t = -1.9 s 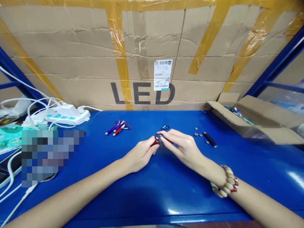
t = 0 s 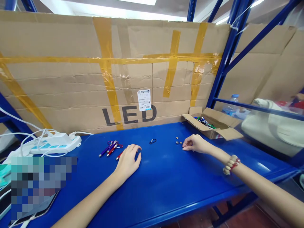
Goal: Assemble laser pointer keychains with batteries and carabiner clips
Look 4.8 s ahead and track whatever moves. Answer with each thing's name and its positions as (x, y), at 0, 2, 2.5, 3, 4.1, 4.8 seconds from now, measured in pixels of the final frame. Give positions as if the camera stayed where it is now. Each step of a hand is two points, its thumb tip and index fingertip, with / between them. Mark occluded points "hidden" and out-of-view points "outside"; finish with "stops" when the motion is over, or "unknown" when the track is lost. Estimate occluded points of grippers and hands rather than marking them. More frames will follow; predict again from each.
red laser pointer keychain: (119, 156) (119, 156) (119, 156) (119, 156) (119, 156) (128, 149)
black carabiner clip: (152, 141) hidden (153, 147) (161, 153) (173, 127) (201, 119)
silver button batteries: (181, 144) (174, 141) hidden hidden hidden hidden
right hand: (181, 150)/(183, 149) (172, 142)/(174, 143) unknown

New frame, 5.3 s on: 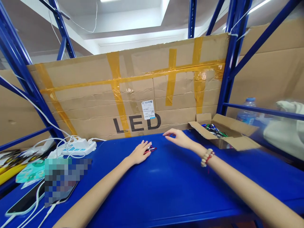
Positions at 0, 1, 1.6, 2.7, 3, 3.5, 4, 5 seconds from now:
red laser pointer keychain: (149, 151) (157, 157) (139, 154) (138, 153) (139, 158) (141, 156) stops
left hand: (151, 152)/(151, 143) (139, 148)/(143, 148) (139, 148)/(141, 151) (141, 149)/(142, 148) (134, 142)/(139, 146) (136, 143)/(137, 141) (134, 142)/(138, 144) (132, 142)/(138, 146)
right hand: (167, 137)/(164, 136) (157, 157)/(159, 156) (138, 154)/(139, 151) (140, 151)/(142, 155) (139, 154)/(140, 157) (138, 155)/(141, 157) (140, 152)/(141, 153) (140, 153)/(140, 153)

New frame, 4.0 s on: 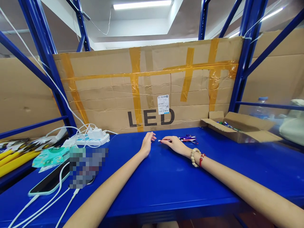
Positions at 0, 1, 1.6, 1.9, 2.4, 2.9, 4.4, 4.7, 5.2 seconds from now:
red laser pointer keychain: (165, 141) (165, 142) (165, 141) (165, 142) (162, 142) (146, 139) (135, 141) stops
red laser pointer keychain: (187, 141) (187, 141) (187, 141) (187, 141) (187, 141) hidden (163, 142) (163, 143) (165, 141)
left hand: (152, 132)/(156, 135) (152, 132)/(156, 136) (152, 132)/(156, 137) (152, 132)/(157, 137) (161, 143)/(162, 143) (146, 140)/(143, 136) (157, 139)/(158, 142) (160, 141)/(160, 145) (152, 134)/(155, 136)
right hand: (161, 141)/(160, 144) (161, 142)/(159, 143) (161, 142)/(160, 143) (161, 143)/(160, 144) (164, 144)/(162, 142) (181, 139)/(184, 138) (163, 142)/(160, 143) stops

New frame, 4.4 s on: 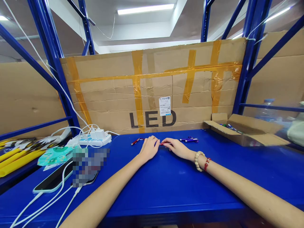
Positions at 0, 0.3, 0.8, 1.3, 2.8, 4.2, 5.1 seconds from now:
red laser pointer keychain: (164, 144) (164, 145) (166, 143) (165, 144) (165, 144) (145, 140) (139, 145)
blue laser pointer keychain: (185, 141) (185, 141) (185, 141) (185, 141) (185, 141) (185, 140) (167, 146)
left hand: (158, 141)/(159, 144) (161, 143)/(161, 146) (153, 135)/(156, 137) (153, 136)/(156, 138) (153, 136)/(156, 139) (146, 143)/(144, 140) (162, 145)/(160, 148)
right hand: (164, 144)/(161, 144) (163, 145)/(161, 147) (163, 142)/(162, 144) (163, 143)/(161, 144) (164, 143)/(162, 145) (189, 141)/(189, 140) (164, 149)/(163, 146)

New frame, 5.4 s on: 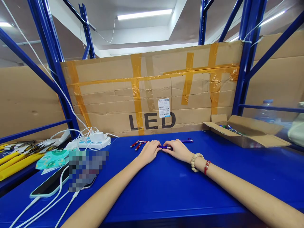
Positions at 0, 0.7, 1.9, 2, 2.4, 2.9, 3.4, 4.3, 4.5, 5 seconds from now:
left hand: (161, 147)/(161, 148) (155, 140)/(156, 139) stops
right hand: (163, 150)/(163, 148) (164, 143)/(162, 146) (162, 147)/(161, 147) stops

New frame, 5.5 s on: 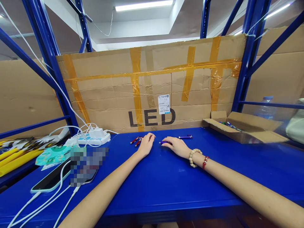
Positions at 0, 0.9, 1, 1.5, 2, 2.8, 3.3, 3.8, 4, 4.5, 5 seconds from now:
blue laser pointer keychain: (166, 142) (166, 143) (165, 143) (166, 144) (163, 142) (166, 143) (162, 142) (157, 142) (152, 141) hidden hidden
blue laser pointer keychain: (185, 137) (185, 137) (185, 137) (185, 137) (185, 137) (185, 137) (185, 137) (185, 137) (191, 138) (179, 139) (167, 143)
left hand: (153, 135)/(156, 138) (153, 135)/(156, 138) (153, 135)/(156, 138) (154, 136)/(156, 138) (160, 141)/(160, 142) (155, 135)/(158, 138) (158, 138)/(159, 138) (157, 145)/(155, 146) (152, 144)/(152, 145) (149, 142)/(146, 141) (143, 142)/(145, 139)
right hand: (161, 144)/(160, 143) (162, 144)/(161, 143) (162, 143)/(161, 143) (161, 144)/(162, 145) (163, 144)/(158, 142) (162, 143)/(160, 143) (164, 141)/(159, 142) (171, 140)/(167, 135) (174, 140)/(176, 136) (185, 139)/(182, 139) (168, 144)/(166, 142)

